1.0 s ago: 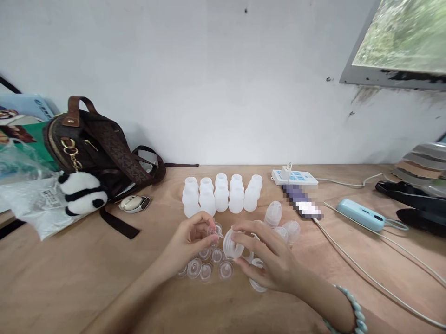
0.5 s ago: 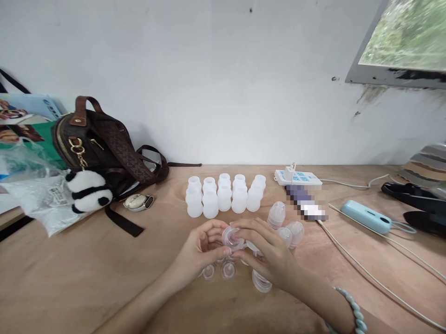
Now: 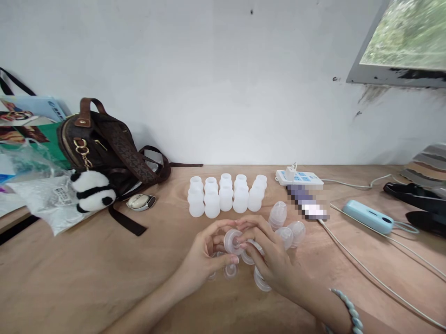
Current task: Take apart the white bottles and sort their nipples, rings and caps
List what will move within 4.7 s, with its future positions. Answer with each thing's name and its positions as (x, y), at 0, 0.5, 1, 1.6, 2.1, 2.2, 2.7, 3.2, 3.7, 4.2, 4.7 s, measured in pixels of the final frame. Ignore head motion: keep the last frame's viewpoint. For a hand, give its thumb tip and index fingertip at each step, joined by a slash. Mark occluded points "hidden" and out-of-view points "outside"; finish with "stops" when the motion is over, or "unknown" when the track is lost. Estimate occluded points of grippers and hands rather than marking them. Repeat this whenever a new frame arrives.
clear silicone nipple: (232, 241) (232, 252) (236, 253) (237, 254) (240, 250) (239, 250) (241, 248) (256, 224) (253, 231) (262, 228) (261, 238)
translucent screw ring: (233, 242) (228, 252) (228, 253) (229, 253) (233, 250) (232, 251) (234, 249) (249, 222) (244, 229) (252, 227) (252, 235)
white bottle: (197, 202) (197, 202) (197, 202) (197, 202) (197, 202) (197, 202) (191, 201) (218, 222) (218, 231) (227, 230) (226, 234)
left hand: (243, 260)/(239, 228) (244, 265)/(231, 249) (240, 270)/(231, 252) (238, 267)/(229, 238) (197, 207)/(186, 196) (199, 208)/(188, 197) (196, 207)/(187, 200) (208, 222)/(209, 213) (213, 222)/(215, 222) (221, 236)/(221, 217) (220, 233)/(220, 220)
right hand: (247, 240)/(238, 246) (242, 247)/(242, 255) (247, 240)/(248, 249) (237, 263)/(233, 239) (233, 263)/(230, 239) (232, 265)/(228, 240) (233, 261)/(230, 238) (249, 231)/(248, 215) (247, 237)/(242, 221) (268, 229)/(249, 206) (255, 229)/(251, 211)

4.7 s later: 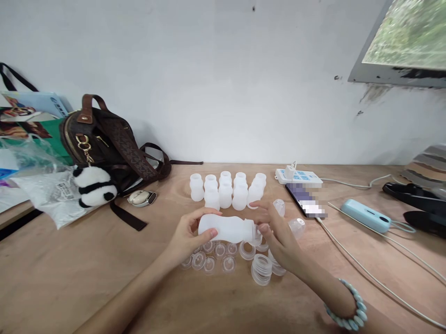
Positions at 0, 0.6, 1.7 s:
clear silicone nipple: (259, 234) (255, 228) (243, 204)
translucent screw ring: (249, 231) (246, 228) (234, 206)
white bottle: (224, 228) (220, 226) (211, 212)
clear dome cap: (278, 208) (278, 208) (279, 194)
left hand: (219, 229)/(219, 217) (215, 221)/(217, 216) (203, 212)/(203, 205)
right hand: (253, 225)/(249, 208) (245, 236)/(245, 213) (279, 194)/(280, 192)

